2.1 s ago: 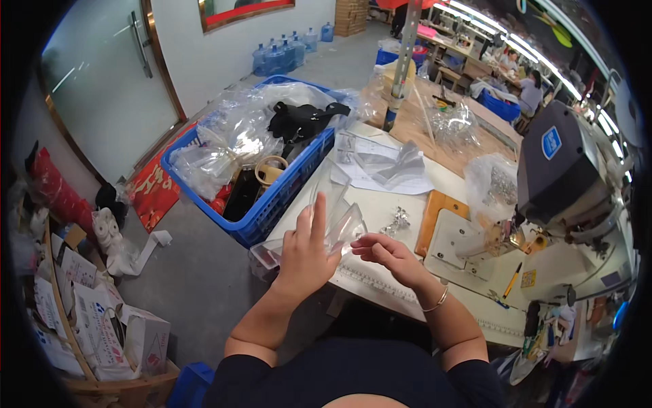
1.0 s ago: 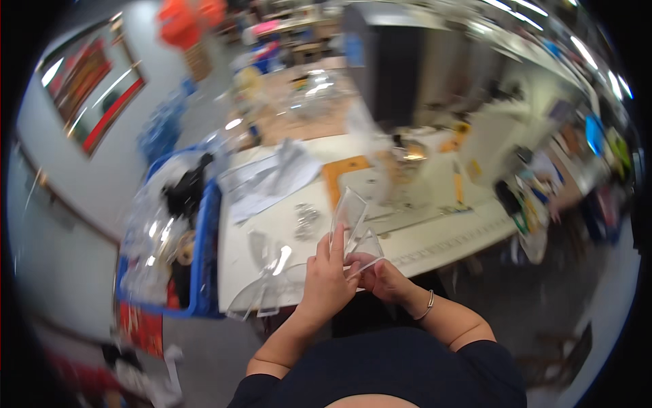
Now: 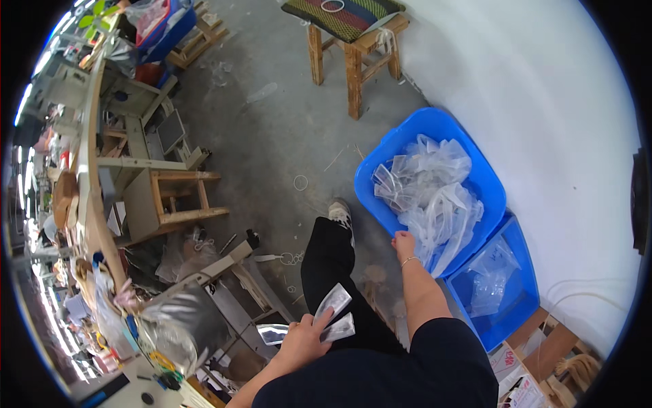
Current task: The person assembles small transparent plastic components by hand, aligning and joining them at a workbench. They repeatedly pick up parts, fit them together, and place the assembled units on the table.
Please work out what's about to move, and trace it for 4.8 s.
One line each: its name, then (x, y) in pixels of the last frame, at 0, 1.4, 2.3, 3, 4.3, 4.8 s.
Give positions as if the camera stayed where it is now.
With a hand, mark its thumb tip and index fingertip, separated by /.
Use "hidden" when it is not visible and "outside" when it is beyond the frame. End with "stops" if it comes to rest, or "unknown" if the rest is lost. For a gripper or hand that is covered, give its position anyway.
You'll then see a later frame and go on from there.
thin stack of clear plastic bow pieces: (318, 325) (259, 379) outside outside outside outside
bundle of clear plastic bow pieces: (395, 186) (352, 200) outside outside outside outside
left hand: (330, 343)/(331, 310) (293, 379)/(252, 367) outside outside outside outside
right hand: (394, 233)/(397, 232) (366, 232)/(369, 210) outside outside outside outside

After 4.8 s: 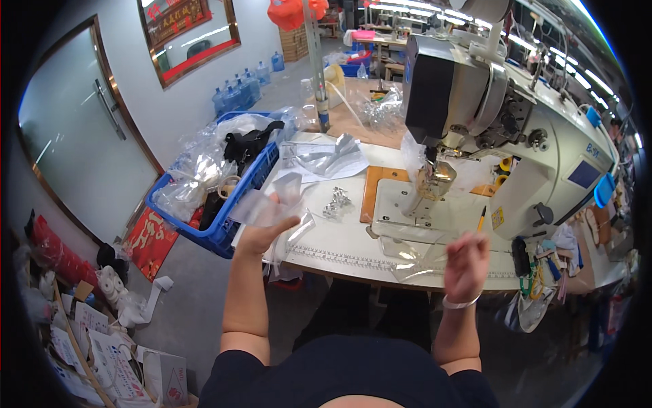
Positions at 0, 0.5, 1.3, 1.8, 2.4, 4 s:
thin stack of clear plastic bow pieces: (265, 211) (250, 209) (241, 207) (354, 243) (333, 220) (339, 219)
bundle of clear plastic bow pieces: (282, 212) (270, 208) (249, 214) (368, 261) (344, 225) (356, 225)
left hand: (297, 217)/(296, 197) (249, 185)/(251, 179) (238, 185)/(256, 176) (365, 254)/(378, 240) (370, 241)/(358, 211) (361, 250)/(349, 222)
right hand: (472, 241)/(472, 241) (465, 214)/(469, 212) (507, 184)/(508, 181) (491, 188)/(495, 186) (362, 265)/(367, 236) (375, 250)/(369, 247)

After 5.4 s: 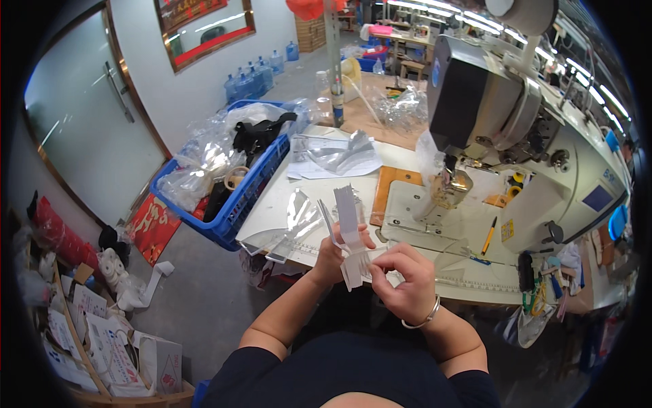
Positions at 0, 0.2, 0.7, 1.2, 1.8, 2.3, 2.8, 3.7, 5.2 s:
thin stack of clear plastic bow pieces: (334, 240) (331, 241) (327, 236) (348, 251) (351, 247) (352, 245) (351, 246) (351, 247) (358, 244)
bundle of clear plastic bow pieces: (352, 241) (349, 242) (349, 235) (363, 246) (366, 247) (366, 244) (367, 241) (369, 241) (373, 242)
left hand: (369, 259)/(360, 225) (367, 260)/(362, 223) (365, 262)/(359, 226) (373, 268)/(368, 229) (375, 262)/(373, 229) (376, 261)/(373, 231) (380, 272)/(375, 239) (378, 270)/(373, 234) (382, 275)/(375, 236)
right hand: (374, 268)/(376, 264) (370, 273)/(372, 269) (385, 260)/(384, 253) (371, 276)/(373, 270) (370, 278)/(370, 259) (373, 275)/(373, 261) (383, 270)/(386, 263) (387, 270)/(376, 255) (385, 262)/(388, 257)

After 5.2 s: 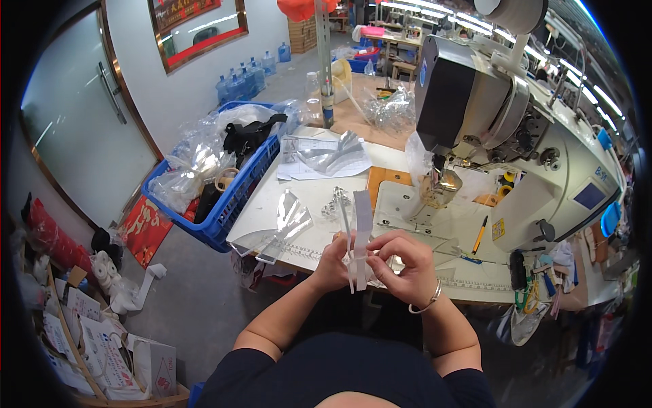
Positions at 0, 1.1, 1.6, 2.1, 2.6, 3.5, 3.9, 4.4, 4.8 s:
thin stack of clear plastic bow pieces: (347, 245) (347, 250) (345, 243) (318, 232) (215, 245) (256, 244) (390, 271) (340, 226) (385, 224)
bundle of clear plastic bow pieces: (362, 242) (363, 246) (362, 241) (335, 235) (224, 245) (268, 246) (405, 271) (353, 229) (396, 227)
left hand: (372, 275)/(364, 237) (373, 278)/(367, 241) (369, 283)/(368, 244) (340, 276)/(340, 231) (218, 251)/(238, 228) (284, 280)/(275, 255) (392, 293)/(396, 266) (369, 263)/(363, 249) (406, 265)/(405, 228)
right hand: (374, 262)/(376, 256) (368, 273)/(369, 264) (379, 266)/(382, 262) (364, 265)/(354, 258) (294, 206)/(287, 201) (306, 282)/(304, 270) (458, 282)/(457, 281) (443, 222)/(443, 219) (458, 218)/(457, 215)

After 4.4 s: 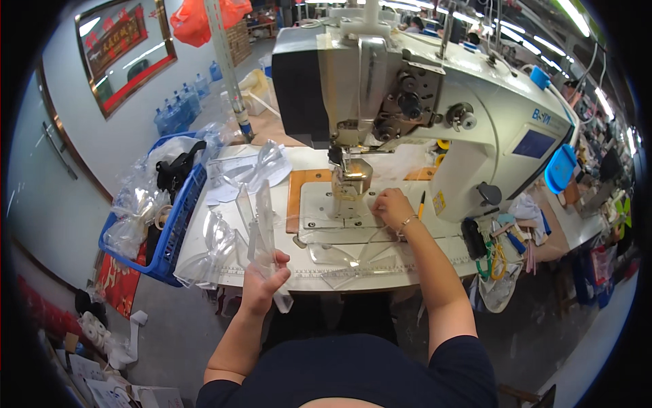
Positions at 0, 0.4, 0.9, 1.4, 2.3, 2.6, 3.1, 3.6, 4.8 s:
thin stack of clear plastic bow pieces: (254, 243) (294, 231) (305, 212) (278, 235) (264, 241) (252, 226) (264, 220) (219, 207) (269, 265)
bundle of clear plastic bow pieces: (267, 243) (307, 231) (315, 208) (288, 240) (275, 247) (260, 224) (273, 219) (223, 203) (276, 252)
thin white tie strip: (376, 211) (378, 205) (338, 216) (299, 220) (280, 232) (264, 261) (268, 259) (274, 257) (276, 274)
left hand: (290, 272)/(284, 259) (326, 267)/(319, 230) (327, 254)/(320, 227) (287, 251)/(287, 245) (274, 253)/(272, 242) (249, 240)/(251, 229) (258, 254)/(252, 230) (235, 229)/(234, 213) (268, 263)/(269, 246)
right hand: (378, 208)/(377, 205) (386, 202)/(385, 199) (345, 220)/(344, 213) (309, 213)/(310, 215) (292, 217)/(292, 219) (282, 276)/(277, 270) (266, 219)/(257, 223) (291, 274)/(286, 277) (291, 299)/(290, 294)

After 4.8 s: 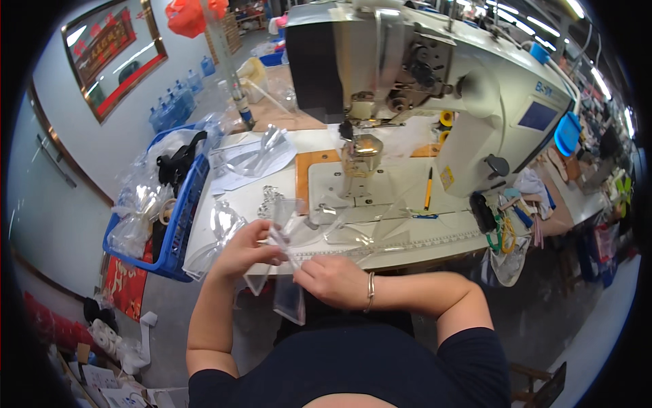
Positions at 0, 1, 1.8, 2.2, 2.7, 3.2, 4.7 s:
bundle of clear plastic bow pieces: (288, 237) (370, 258) (342, 229) (338, 224) (328, 218) (337, 217) (487, 326)
thin white tie strip: hidden (426, 151) (359, 202) (368, 260) (338, 239) (348, 232) (477, 288)
left hand: (281, 248)/(281, 231) (370, 271)/(384, 249) (334, 216)/(344, 198) (334, 239)/(343, 219) (326, 226)/(328, 211) (332, 226)/(330, 203) (381, 331)/(404, 298)
right hand: (309, 283)/(307, 278) (426, 156)/(426, 157) (375, 210)/(380, 209) (390, 275)/(389, 272) (351, 251)/(349, 247) (357, 241)/(357, 241) (470, 330)/(467, 323)

